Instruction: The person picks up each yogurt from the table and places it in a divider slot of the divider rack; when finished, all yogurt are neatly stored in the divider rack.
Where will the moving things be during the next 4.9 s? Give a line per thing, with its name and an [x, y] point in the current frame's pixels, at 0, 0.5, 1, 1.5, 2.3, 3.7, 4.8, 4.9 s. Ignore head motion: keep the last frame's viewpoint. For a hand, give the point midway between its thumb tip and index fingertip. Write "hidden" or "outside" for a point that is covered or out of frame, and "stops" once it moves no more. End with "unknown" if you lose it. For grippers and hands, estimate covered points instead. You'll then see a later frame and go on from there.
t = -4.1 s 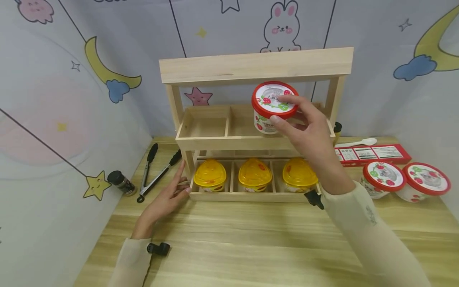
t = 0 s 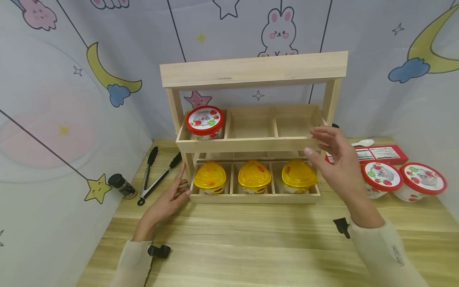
white yogurt cup with red lid: [379, 179] [379, 179] [379, 179] [379, 179] [378, 179] [385, 169] [388, 138] [387, 135]
right hand: [304, 140] [331, 151] [362, 164] [383, 176] [375, 175] [376, 168] [383, 139] [383, 137]

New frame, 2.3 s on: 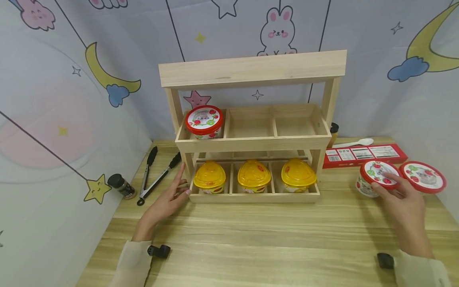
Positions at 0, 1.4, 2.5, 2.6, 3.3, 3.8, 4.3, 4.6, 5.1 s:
white yogurt cup with red lid: [377, 178] [383, 167] [385, 136] [385, 133] [373, 119] [360, 114] [340, 112] [330, 109] [309, 109]
right hand: [374, 174] [375, 167] [382, 138] [382, 135] [372, 122] [358, 118] [341, 114] [330, 111] [308, 110]

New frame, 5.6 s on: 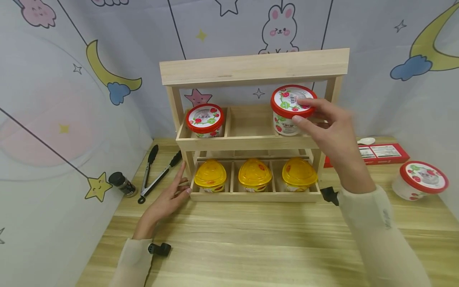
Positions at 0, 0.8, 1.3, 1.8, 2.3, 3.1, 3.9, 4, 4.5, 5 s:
white yogurt cup with red lid: [292, 109] [265, 109] [258, 112] [253, 118] stops
right hand: [291, 110] [264, 110] [257, 116] [251, 124] [250, 126] [258, 123] [312, 132] [321, 133] [356, 147] [393, 161]

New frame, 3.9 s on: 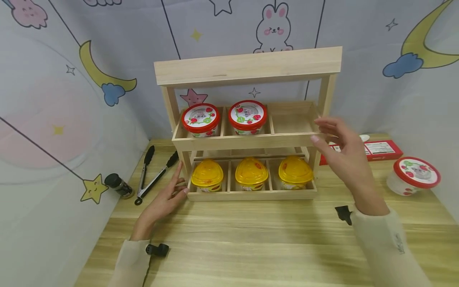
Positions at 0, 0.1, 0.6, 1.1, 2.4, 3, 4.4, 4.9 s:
white yogurt cup with red lid: [413, 175] [413, 175] [413, 175] [413, 175] [412, 176] [415, 176] [414, 171] [407, 153]
right hand: [307, 130] [316, 131] [350, 145] [387, 157] [422, 173] [416, 176] [408, 173] [402, 157]

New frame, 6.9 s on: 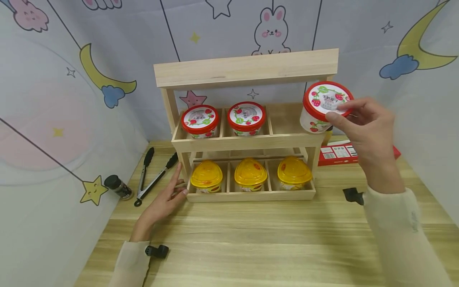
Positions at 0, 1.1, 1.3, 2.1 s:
white yogurt cup with red lid: [325, 106] [297, 113] stops
right hand: [327, 112] [293, 119] stops

